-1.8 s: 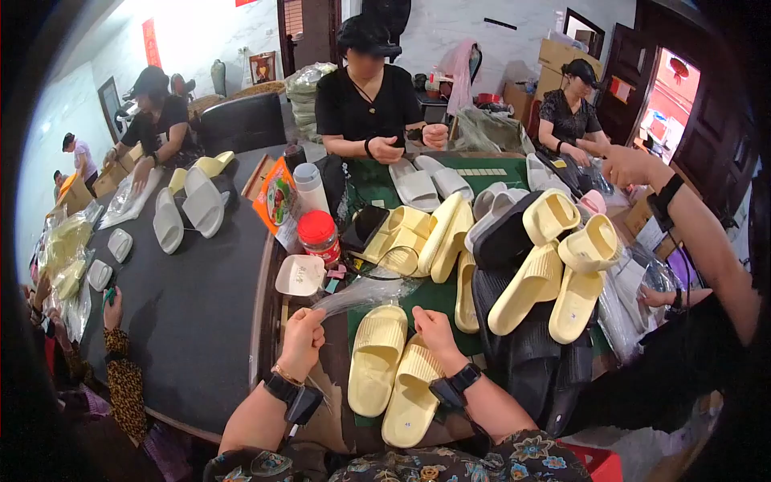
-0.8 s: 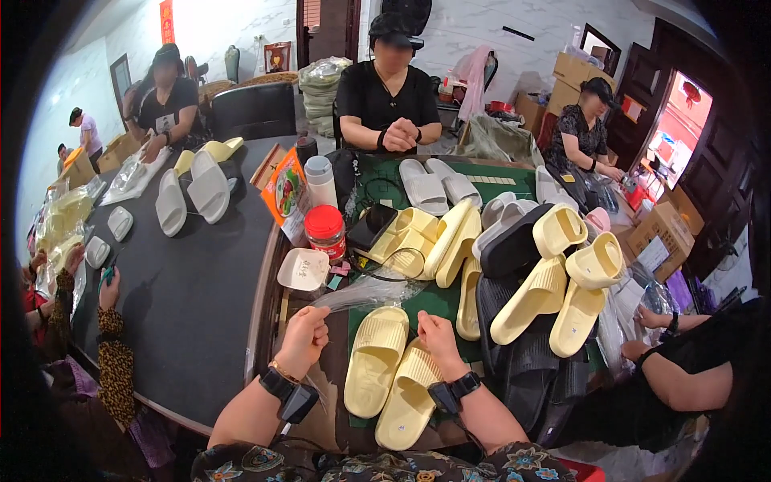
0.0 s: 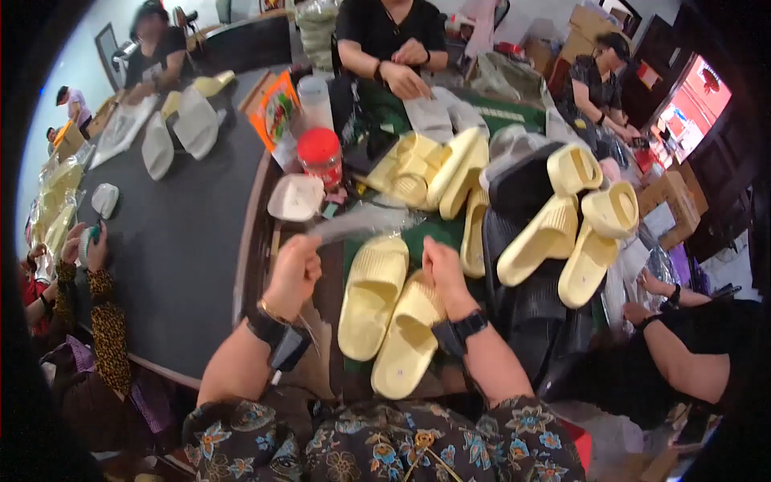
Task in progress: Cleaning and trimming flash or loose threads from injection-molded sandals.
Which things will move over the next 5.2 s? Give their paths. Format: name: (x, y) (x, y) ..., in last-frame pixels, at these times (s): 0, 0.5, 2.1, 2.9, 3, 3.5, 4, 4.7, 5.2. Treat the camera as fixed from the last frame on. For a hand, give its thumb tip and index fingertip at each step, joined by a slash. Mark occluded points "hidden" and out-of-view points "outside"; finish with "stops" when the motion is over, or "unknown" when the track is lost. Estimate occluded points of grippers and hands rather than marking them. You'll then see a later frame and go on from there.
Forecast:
pale yellow slide sandal: (372, 296) (372, 296) (339, 318) stops
thin clear plastic thread: (371, 239) (376, 224) (394, 261) (366, 228) (370, 221) (364, 221) (356, 217) (362, 227) (379, 269)
left hand: (317, 238)/(302, 247) (282, 218)/(273, 233) (383, 282)/(368, 258) (313, 227)/(318, 231) (298, 220)/(292, 230) (287, 219)/(279, 230) (302, 223)/(293, 234) (318, 229)/(308, 238) (365, 279)/(359, 271)
right hand: (428, 237)/(426, 261) (480, 203)/(476, 224) (405, 259)/(408, 263) (437, 217)/(432, 211) (452, 205)/(447, 202) (456, 207)/(458, 199) (413, 216)/(414, 207) (405, 229)/(405, 224) (395, 265)/(397, 264)

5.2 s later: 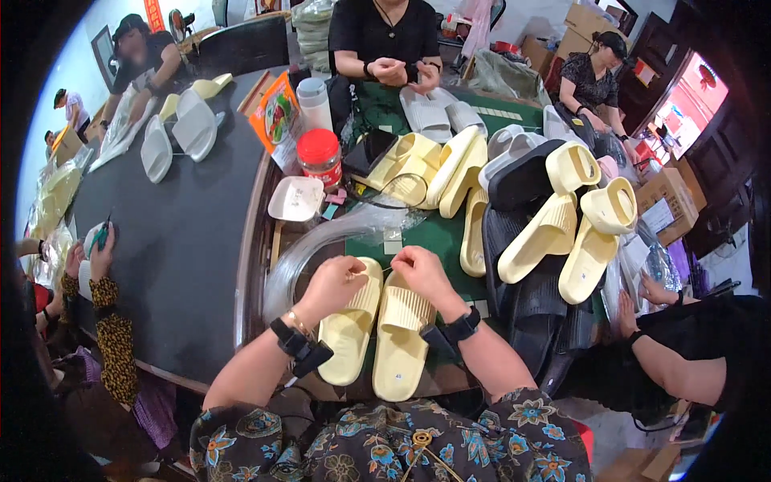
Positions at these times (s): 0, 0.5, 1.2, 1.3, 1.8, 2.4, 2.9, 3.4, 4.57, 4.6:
pale yellow slide sandal: (348, 328) (348, 328) (348, 328) (348, 328) (348, 328) (348, 328) (348, 328) (348, 328) (378, 310) (385, 305)
pale yellow slide sandal: (402, 335) (402, 335) (402, 335) (402, 335) (402, 335) (402, 335) (402, 335) (402, 335) (430, 292) (438, 287)
left hand: (366, 278)/(360, 271) (373, 274)/(371, 270) (373, 283)/(368, 277) (372, 284)/(367, 278) (368, 283)/(367, 277) (367, 280)/(363, 278) (375, 281)/(372, 278) (372, 279)/(368, 276) (365, 277)/(357, 257) (363, 271)/(356, 250)
right hand: (395, 264)/(397, 264) (380, 269)/(383, 266) (380, 274)/(381, 273) (380, 275)/(381, 274) (386, 275)/(380, 264) outside outside (497, 425)/(479, 409) (400, 309)/(414, 315) (407, 303)/(421, 311)

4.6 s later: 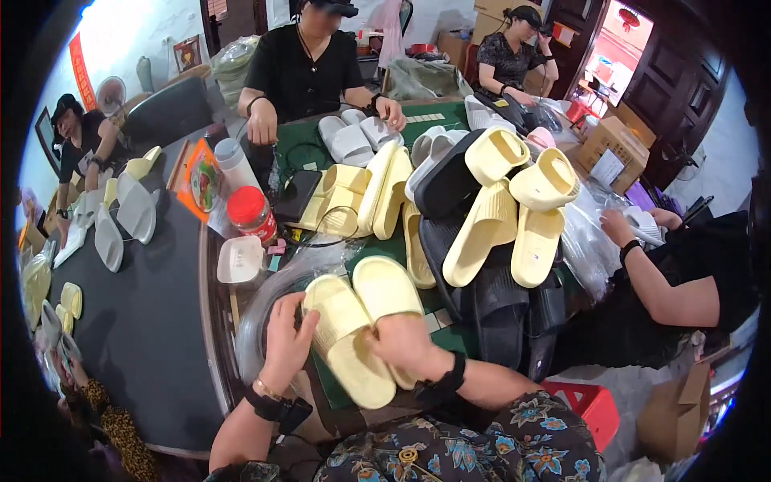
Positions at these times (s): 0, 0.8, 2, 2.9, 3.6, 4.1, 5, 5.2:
pale yellow slide sandal: (347, 340) (492, 131) (462, 134) stops
pale yellow slide sandal: (392, 308) (547, 148) stops
left hand: (313, 315)/(302, 297) (312, 305)/(300, 289) (343, 364)/(335, 344) (341, 364)/(334, 345) (240, 290)/(235, 286) (262, 328)/(248, 326) (257, 350)/(255, 354) (237, 340)/(239, 343)
right hand: (366, 333)/(383, 336) (530, 151)/(547, 146) (375, 343)/(388, 342) (390, 284)/(387, 293) stops

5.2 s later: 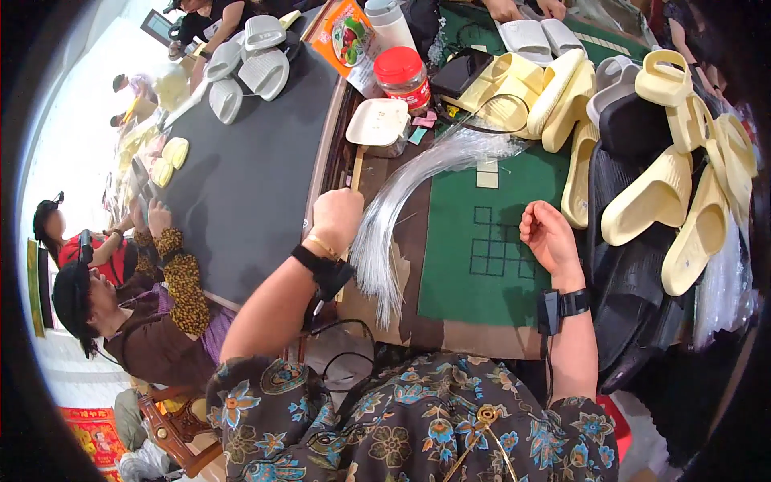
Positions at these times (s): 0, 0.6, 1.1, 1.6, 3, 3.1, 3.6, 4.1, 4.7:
white tissue: hidden (366, 170) (401, 103) (391, 123) (359, 134) (358, 142) (384, 90) (385, 129) (403, 76)
left hand: (348, 207)/(349, 210) (337, 160)/(331, 160) (368, 174)/(359, 151) (374, 186)/(361, 145) (389, 191)/(375, 159) (393, 197)/(381, 165) (393, 184)/(378, 151) stops
right hand: (538, 203)/(530, 210) (483, 194)/(480, 200) (417, 102)/(419, 97) (408, 136)/(404, 129) (372, 145)/(367, 138) (379, 157)/(370, 150) (410, 112)/(398, 96) (412, 139)/(406, 133) (415, 84)/(414, 69)

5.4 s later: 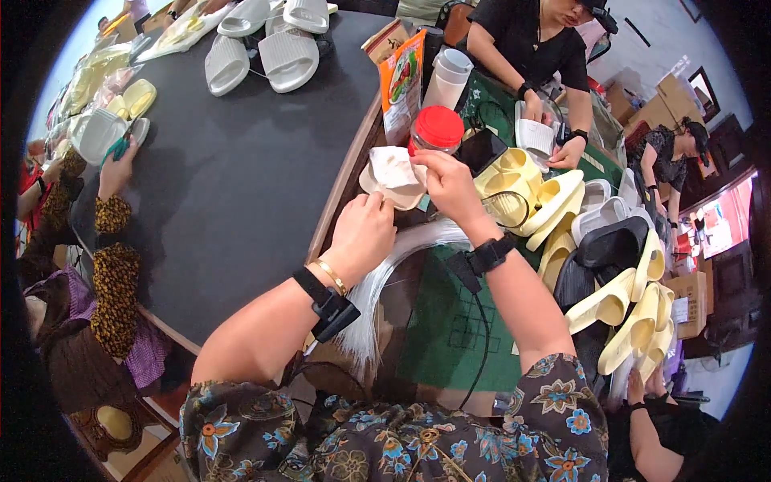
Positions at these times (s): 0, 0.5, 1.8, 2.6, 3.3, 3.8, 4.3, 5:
white tissue: (395, 167) (362, 184) (396, 182) stops
light grey slide sandal: hidden hidden hidden hidden hidden outside outside (186, 152)
left hand: (390, 231)/(386, 207) (398, 261)/(388, 258) (383, 286)/(381, 233) (376, 198)/(379, 201) (426, 229)/(412, 259) (448, 251)/(441, 276) (238, 175)/(248, 187) (222, 102)/(223, 114)
right hand: (423, 171)/(415, 160) (365, 182)/(359, 179) (490, 274)/(482, 267) (496, 298)/(487, 294) (561, 288)/(548, 313) (527, 271)/(523, 294) (520, 281)/(508, 296) (511, 289)/(498, 302)

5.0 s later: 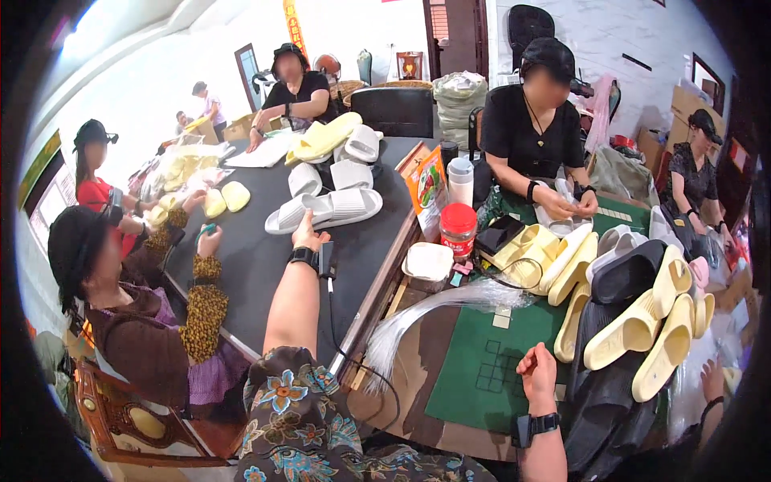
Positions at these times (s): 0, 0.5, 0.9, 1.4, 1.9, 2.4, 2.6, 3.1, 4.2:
light grey slide sandal: (296, 216) (303, 211) (312, 210) (300, 202) (505, 265) (524, 343) (526, 340) (496, 335) (452, 381)
light grey slide sandal: (353, 205) (344, 200) (351, 205) (348, 201) (487, 346) (592, 290) (600, 290) (590, 305) (513, 382)
left hand: (309, 206)/(309, 216) (291, 200)/(302, 199) (281, 203)/(290, 208) (275, 199)/(283, 203) (431, 235)/(444, 241) (480, 394)/(485, 370) (478, 379)/(483, 357) (409, 305)/(424, 286) (424, 309)/(419, 304)
right hand: (543, 343)/(531, 356) (534, 342)/(523, 355) (538, 346)/(525, 358) (537, 345)/(527, 357) (533, 296)/(532, 272) (577, 313)/(577, 304) (578, 312)/(577, 301) (592, 325)/(598, 307) (534, 386)/(544, 362)

